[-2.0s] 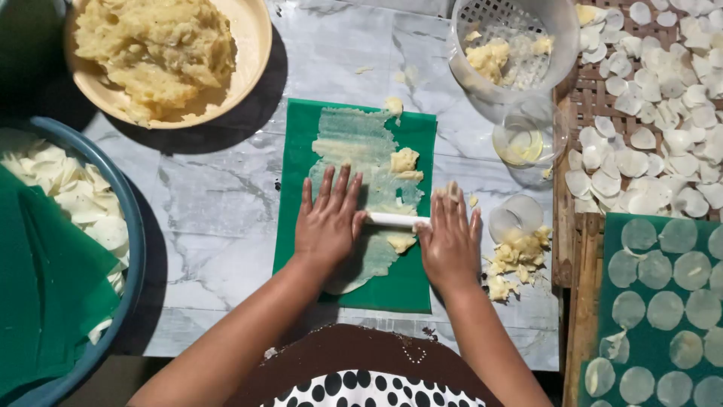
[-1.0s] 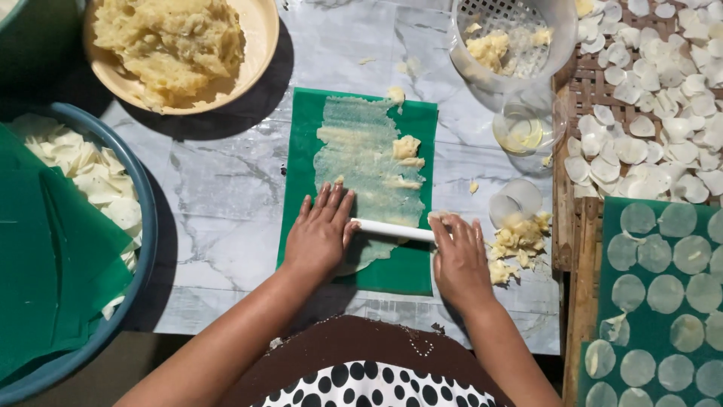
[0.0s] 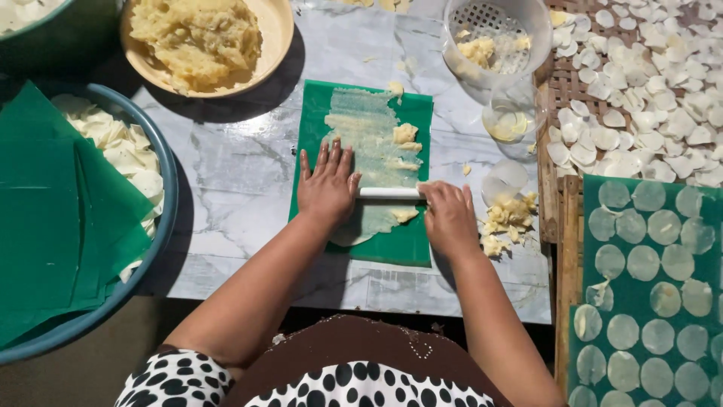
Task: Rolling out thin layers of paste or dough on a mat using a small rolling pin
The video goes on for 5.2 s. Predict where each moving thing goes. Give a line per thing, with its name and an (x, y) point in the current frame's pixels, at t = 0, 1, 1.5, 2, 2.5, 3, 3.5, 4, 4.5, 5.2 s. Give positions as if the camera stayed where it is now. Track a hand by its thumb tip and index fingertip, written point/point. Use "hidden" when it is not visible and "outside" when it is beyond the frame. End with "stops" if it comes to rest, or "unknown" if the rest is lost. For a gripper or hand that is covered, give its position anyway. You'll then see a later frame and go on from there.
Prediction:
small white rolling pin: (386, 193) (381, 213) (386, 218) (390, 204) (392, 232) (389, 216) (388, 158) (387, 173) (391, 148) (391, 137)
left hand: (361, 174)/(350, 149) (355, 194)/(352, 167) (352, 210)/(344, 179) (359, 185)/(344, 156) (367, 213)/(357, 180) (361, 233)/(349, 200) (375, 108)/(356, 81) (370, 151)/(360, 118) (370, 150)/(364, 116) (376, 115)/(367, 89)
right hand: (428, 212)/(419, 190) (409, 223)/(425, 196) (408, 237)/(423, 205) (411, 204)/(425, 176) (419, 229)/(431, 203) (405, 236)/(422, 207) (407, 122)/(424, 100) (401, 171)/(410, 143) (405, 165)/(423, 139) (430, 158)/(418, 134)

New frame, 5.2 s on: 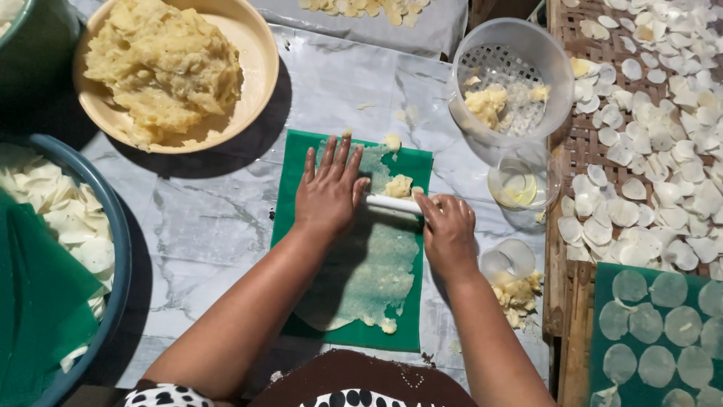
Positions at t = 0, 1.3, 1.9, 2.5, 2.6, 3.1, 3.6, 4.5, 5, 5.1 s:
small white rolling pin: (384, 202) (381, 205) (386, 188) (377, 184) (377, 184) (371, 185) (381, 190) (374, 175) (378, 184) (376, 184)
small scrap of yellow dough: (392, 142) (392, 142) (392, 142) (401, 140) (407, 132) (401, 150) (394, 148) (378, 146) stops
left hand: (368, 182)/(360, 149) (357, 206)/(353, 175) (372, 161)/(360, 126) (395, 139)/(402, 122) (400, 145)/(407, 126) (401, 152)/(391, 142) (394, 178)/(404, 157) (367, 164)/(358, 124) (364, 169)/(348, 133) (361, 165)/(343, 131)
right hand: (427, 224)/(415, 199) (426, 224)/(415, 206) (402, 194)/(430, 164) (429, 190)/(430, 181) (428, 200)/(422, 187) (415, 217)/(411, 194) (428, 223)/(426, 203) (402, 189)/(412, 162) (408, 201)/(415, 168) (421, 208)/(411, 189)

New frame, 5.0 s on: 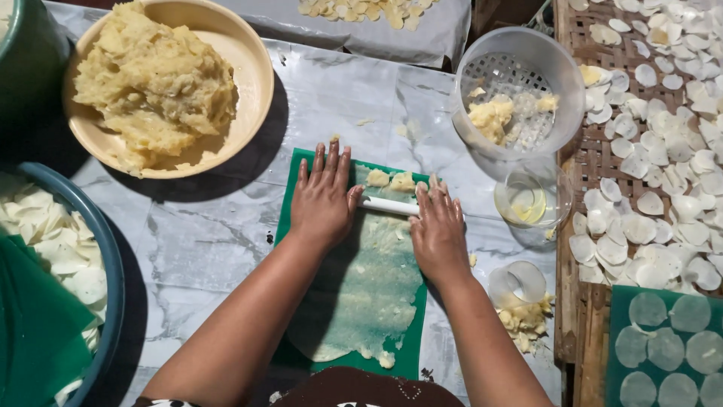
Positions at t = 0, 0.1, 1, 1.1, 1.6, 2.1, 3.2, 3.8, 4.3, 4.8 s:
small white rolling pin: (378, 203) (377, 203) (383, 179) (379, 189) (379, 195) (377, 195) (372, 194) (372, 229) (365, 252) (356, 276)
left hand: (363, 188)/(347, 150) (360, 185)/(341, 149) (363, 150)/(348, 116) (358, 173)/(348, 137) (356, 175)/(346, 143) (356, 171)/(344, 137) (351, 162)/(331, 127) (345, 211)/(335, 171) (340, 232)/(331, 191) (333, 251)/(321, 209)
right hand: (411, 220)/(417, 185) (424, 227)/(413, 207) (406, 194)/(427, 162) (405, 219)/(428, 182) (401, 214)/(425, 183) (402, 205)/(424, 176) (398, 206)/(424, 171) (396, 240)/(419, 206) (389, 259)/(411, 226) (389, 268)/(408, 237)

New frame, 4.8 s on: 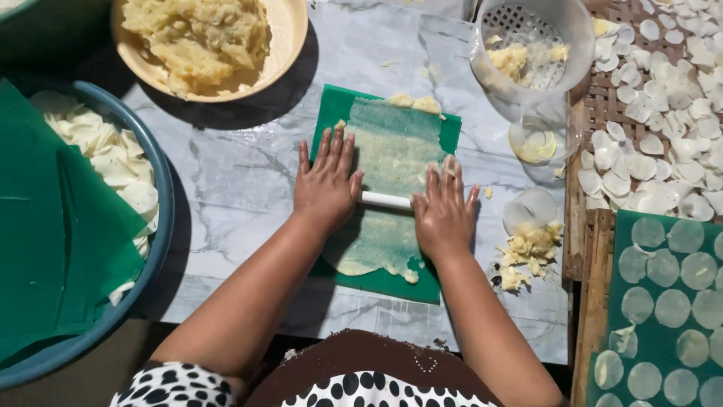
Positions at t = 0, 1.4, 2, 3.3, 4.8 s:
small white rolling pin: (383, 200) (368, 242) (370, 252) (378, 244) (377, 263)
left hand: (363, 173)/(353, 135) (333, 213)/(318, 173) (333, 218)/(321, 181) (331, 242)/(338, 229) (351, 256)/(350, 217)
right hand: (414, 192)/(430, 168) (421, 227)/(430, 203) (419, 249)/(434, 219) (408, 271)/(409, 263) (412, 282)/(427, 251)

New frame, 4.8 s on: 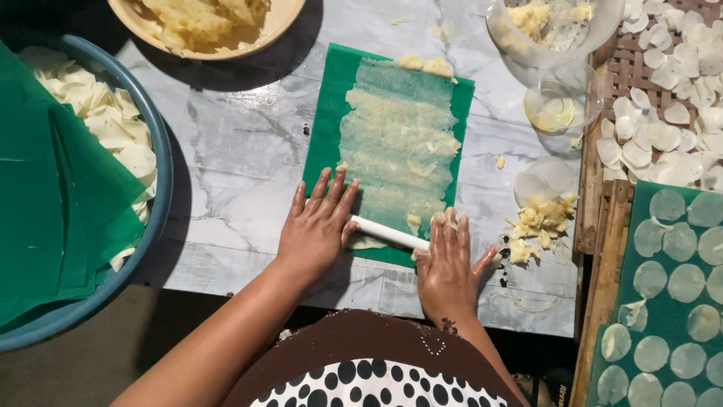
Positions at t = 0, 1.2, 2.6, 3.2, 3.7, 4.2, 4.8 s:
small white rolling pin: (383, 232) (389, 201) (391, 222) (386, 227) (396, 207) (400, 218) (401, 200)
left hand: (356, 224)/(355, 184) (372, 160)/(351, 125) (379, 173)/(359, 134) (372, 187)/(362, 143) (373, 183)/(367, 149) (375, 191)/(370, 154) (372, 178)/(359, 136)
right hand: (419, 252)/(435, 221) (438, 227)/(429, 203) (433, 222)/(448, 197) (424, 249)/(423, 231) (437, 207)/(448, 184) (434, 229)/(451, 201) (388, 222)/(416, 183)

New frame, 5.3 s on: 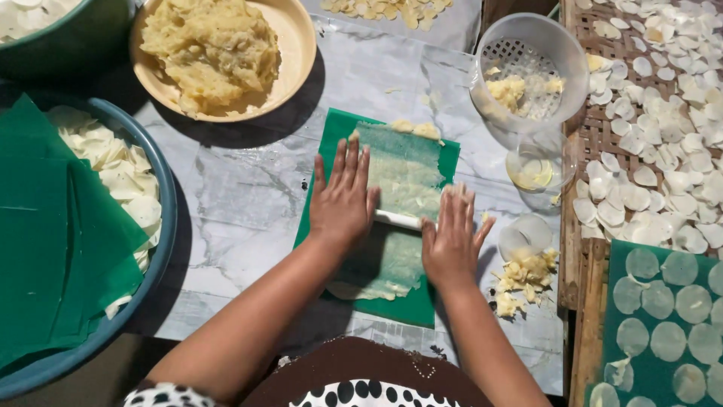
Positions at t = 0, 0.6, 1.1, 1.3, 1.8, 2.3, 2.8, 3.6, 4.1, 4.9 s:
small white rolling pin: (395, 219) (384, 201) (402, 218) (468, 220) (472, 227) stops
handful of yellow dough: (505, 92) (505, 92) (505, 92) (505, 92) (505, 92) (505, 92) (505, 92) (516, 87) (542, 66) (338, 189)
left hand: (379, 188)/(366, 150) (351, 181)/(327, 137) (314, 300)/(310, 268) (320, 292)/(308, 261) (340, 282)/(326, 248) (342, 281)/(329, 246) (413, 177)/(406, 137) (484, 121)/(505, 87) (484, 117)/(487, 95) (285, 216)/(266, 181)
right hand: (424, 219)/(445, 192) (415, 203)/(436, 170) (438, 269)/(440, 257) (456, 282)/(472, 267) (458, 285)/(485, 256) (533, 146)/(539, 149) (538, 91)/(535, 81) (519, 98)/(524, 79) (559, 68)/(566, 52) (348, 182)/(347, 155)

